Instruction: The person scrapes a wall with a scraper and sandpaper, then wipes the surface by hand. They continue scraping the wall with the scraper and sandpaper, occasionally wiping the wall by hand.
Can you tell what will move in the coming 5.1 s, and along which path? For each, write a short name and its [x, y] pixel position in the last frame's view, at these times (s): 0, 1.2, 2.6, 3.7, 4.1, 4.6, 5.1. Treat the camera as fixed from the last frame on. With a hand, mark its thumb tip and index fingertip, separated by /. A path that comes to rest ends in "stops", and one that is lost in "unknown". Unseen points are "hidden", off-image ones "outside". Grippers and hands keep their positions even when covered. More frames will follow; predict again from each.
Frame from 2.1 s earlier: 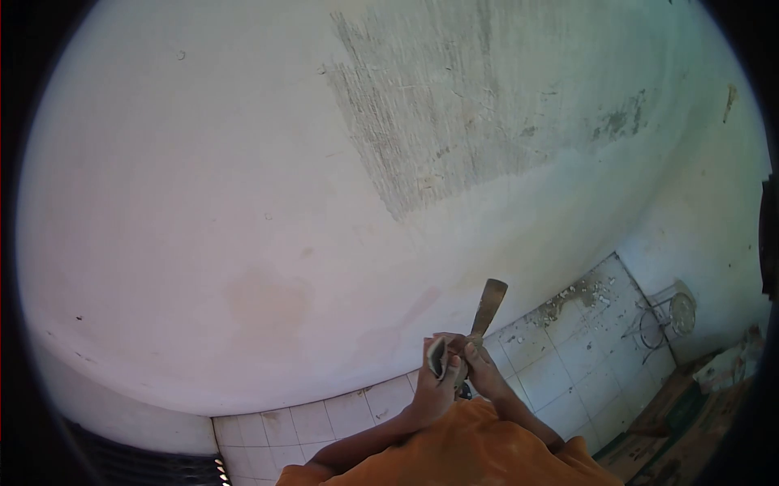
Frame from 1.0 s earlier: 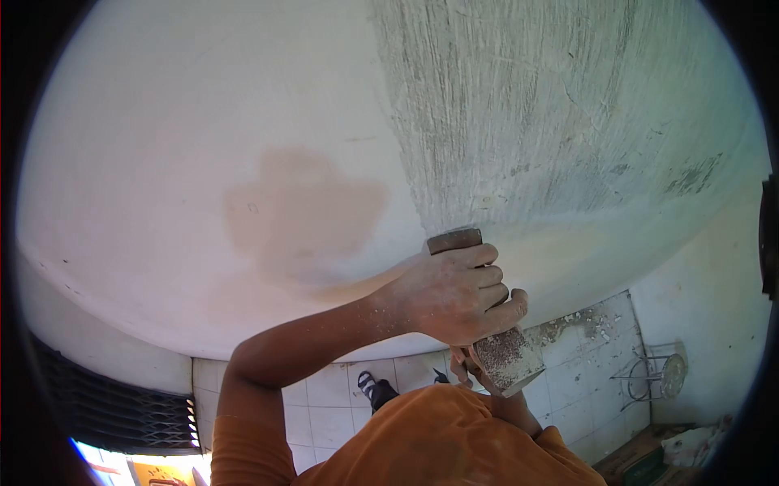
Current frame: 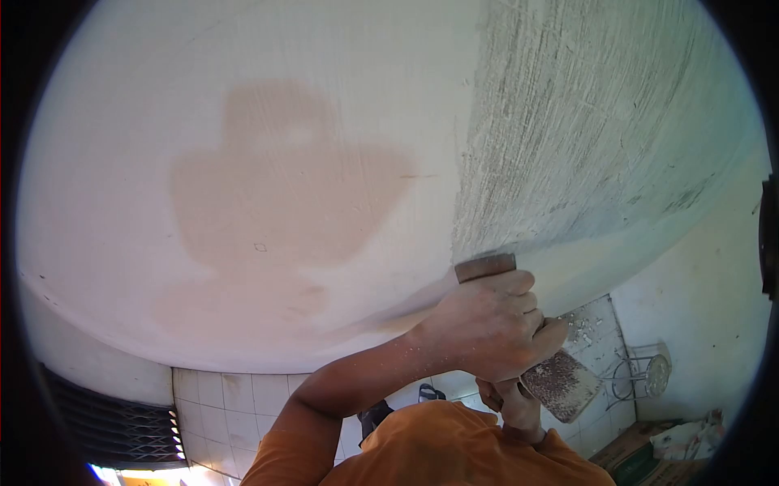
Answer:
rusty metal scraper: [486, 267] [475, 275] [473, 268] [476, 268] [491, 239] [479, 262] [466, 265]
folded sandpaper: [559, 383] [543, 396] [555, 381] [561, 372] [589, 372] [560, 372] [560, 367]
left hand: [535, 337]/[525, 335] [530, 351]/[526, 342] [525, 350]/[524, 339] [523, 344]/[524, 334] [521, 354]/[545, 325] [501, 360]/[520, 337] [514, 346]/[516, 332]
right hand: [481, 391]/[480, 375] [495, 377]/[487, 379] [487, 374]/[475, 392] [493, 372]/[471, 369] [508, 369]/[481, 383] [489, 374]/[469, 400] [478, 370]/[473, 390]

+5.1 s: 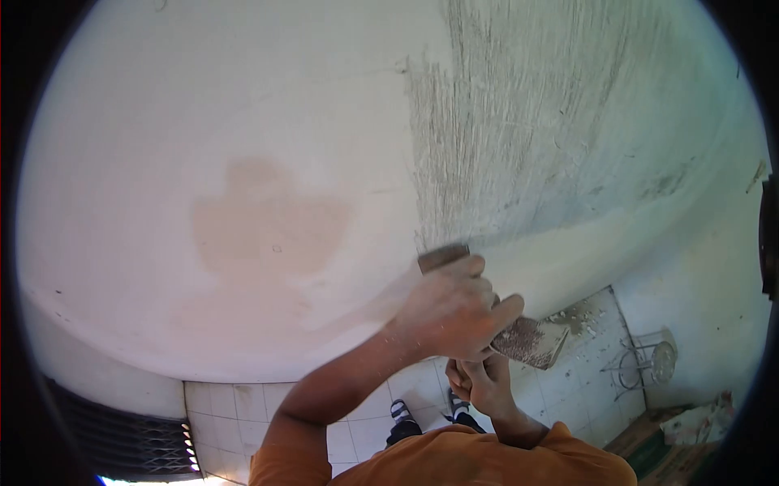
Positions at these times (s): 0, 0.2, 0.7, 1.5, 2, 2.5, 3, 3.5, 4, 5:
rusty metal scraper: [443, 258] [445, 244] [449, 230] [453, 253] [458, 211] [452, 208] [468, 200] [472, 144] [478, 170] [471, 121]
folded sandpaper: [531, 341] [542, 330] [554, 333] [538, 333] [571, 330] [574, 328] [589, 320] [618, 299] [604, 308] [644, 294]
left hand: [489, 324]/[488, 311] [497, 318]/[505, 303] [509, 305]/[510, 291] [498, 316]/[502, 303] [512, 306]/[514, 288] [517, 292]/[516, 277] [520, 300]/[522, 282] [522, 281]/[515, 262] [536, 276]/[517, 261] [533, 262]/[529, 236]
right hand: [460, 347]/[459, 367] [467, 344]/[462, 362] [468, 342]/[471, 367] [471, 338]/[458, 354] [476, 339]/[466, 363] [495, 334]/[471, 349] [496, 330]/[475, 347] [485, 321]/[462, 312] [496, 319]/[473, 316] [502, 312]/[475, 339]

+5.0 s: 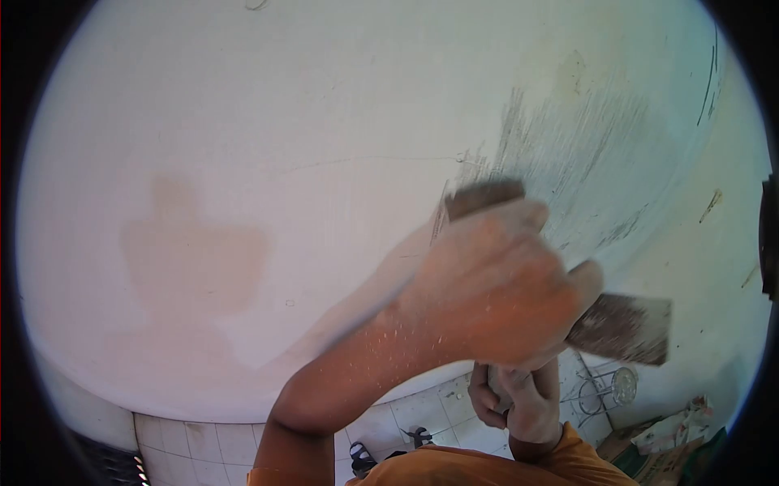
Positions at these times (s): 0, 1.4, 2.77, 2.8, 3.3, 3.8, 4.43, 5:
rusty metal scraper: [484, 198] [479, 183] [462, 192] [464, 181] [474, 192] [442, 444] [377, 481] [378, 479]
folded sandpaper: [618, 328] [609, 314] [578, 342] [584, 338] [576, 324] [430, 430] [330, 447] [321, 434]
left hand: [531, 314]/[531, 295] [534, 287]/[535, 277] [531, 302]/[529, 291] [533, 299]/[530, 288] [514, 318]/[519, 296] [437, 429]/[450, 409] [359, 454]/[377, 450] [333, 442]/[361, 450]
right hand: [508, 355]/[482, 379] [500, 332]/[481, 372] [463, 350]/[453, 352] [467, 344]/[456, 347] [482, 343]/[462, 354] [445, 452]/[435, 458] outside outside/[391, 484]

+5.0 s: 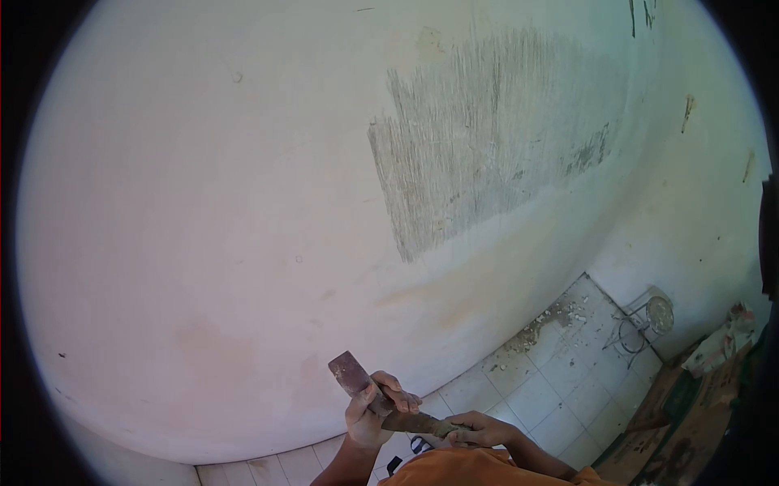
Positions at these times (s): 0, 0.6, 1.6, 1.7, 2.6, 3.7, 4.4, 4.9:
rusty metal scraper: [417, 423] [507, 349] [426, 106] [430, 123] [431, 122] [422, 101] [417, 89] [415, 91]
folded sandpaper: [354, 378] [493, 350] [547, 212] [541, 227] [544, 222] [552, 199] [547, 184] [551, 197]
left hand: [365, 384]/[391, 387] [495, 329]/[515, 291] [511, 185]/[503, 161] [505, 197]/[498, 177] [496, 214]/[495, 179] [488, 195]/[494, 162] [488, 187]/[494, 147] [491, 191]/[491, 150]
right hand: [447, 436]/[437, 435] [510, 363]/[486, 344] [489, 272]/[483, 255] [486, 269]/[478, 255] [494, 227]/[466, 245] [498, 210]/[470, 234] [495, 201]/[469, 231] [497, 198]/[485, 234]

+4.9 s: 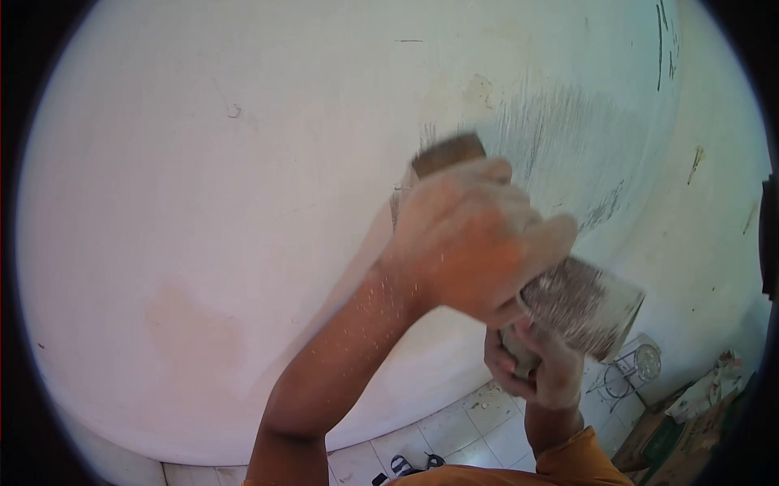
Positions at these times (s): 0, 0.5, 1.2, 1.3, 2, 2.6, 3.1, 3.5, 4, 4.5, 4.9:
rusty metal scraper: [448, 153] [447, 165] [454, 152] [458, 123] [453, 127] [438, 182] [432, 153] [434, 194] [437, 136] [432, 162] [437, 153]
folded sandpaper: [583, 305] [577, 310] [596, 303] [619, 271] [599, 281] [561, 332] [573, 325] [548, 346] [593, 304] [571, 321] [603, 300]
left hand: [517, 286]/[527, 242] [512, 288]/[525, 259] [516, 289]/[525, 252] [524, 266]/[533, 229] [516, 275]/[521, 240] [509, 312]/[515, 271] [515, 302]/[512, 262] [511, 313]/[510, 280] [509, 283]/[508, 248] [494, 295]/[493, 260] [516, 291]/[519, 255]
right hand: [527, 306]/[504, 337] [525, 313]/[489, 331] [533, 308]/[494, 309] [537, 298]/[495, 302] [521, 306]/[484, 317] [500, 356]/[475, 338] [505, 321]/[470, 346] [493, 343]/[467, 361] [522, 317]/[473, 315] [513, 323]/[468, 322] [529, 329]/[485, 324]

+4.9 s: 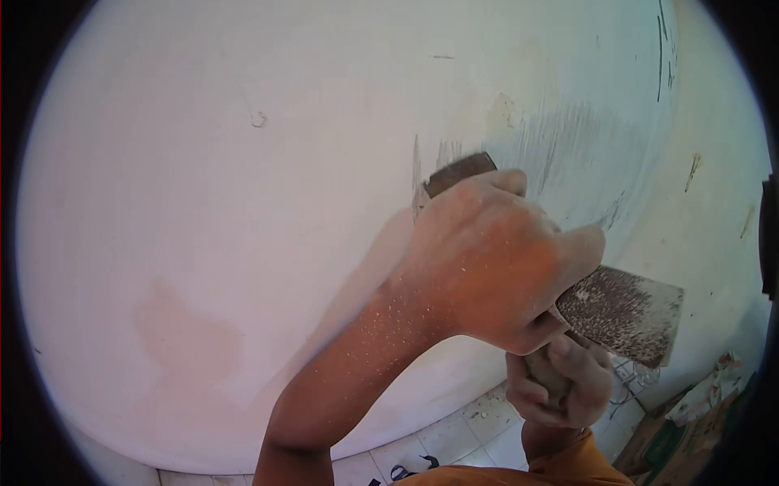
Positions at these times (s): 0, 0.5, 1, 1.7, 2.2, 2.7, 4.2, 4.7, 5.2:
rusty metal scraper: [460, 171] [456, 199] [459, 141] [463, 198] [469, 128] [465, 175] [459, 197] [454, 311] [463, 336]
folded sandpaper: [618, 313] [577, 345] [607, 306] [575, 334] [618, 284] [592, 322] [575, 335] [509, 384] [518, 406]
left hand: [535, 307]/[541, 273] [531, 321]/[527, 292] [533, 297]/[535, 254] [518, 319]/[524, 288] [539, 273]/[545, 239] [522, 309]/[530, 280] [535, 324]/[527, 281] [485, 384]/[493, 361] [501, 403]/[514, 380]
right hand: [549, 343]/[505, 340] [529, 350]/[485, 349] [541, 324]/[497, 317] [533, 338]/[496, 348] [551, 307]/[510, 307] [532, 334]/[495, 323] [527, 345]/[488, 329] [485, 398]/[475, 397] [509, 411]/[491, 419]

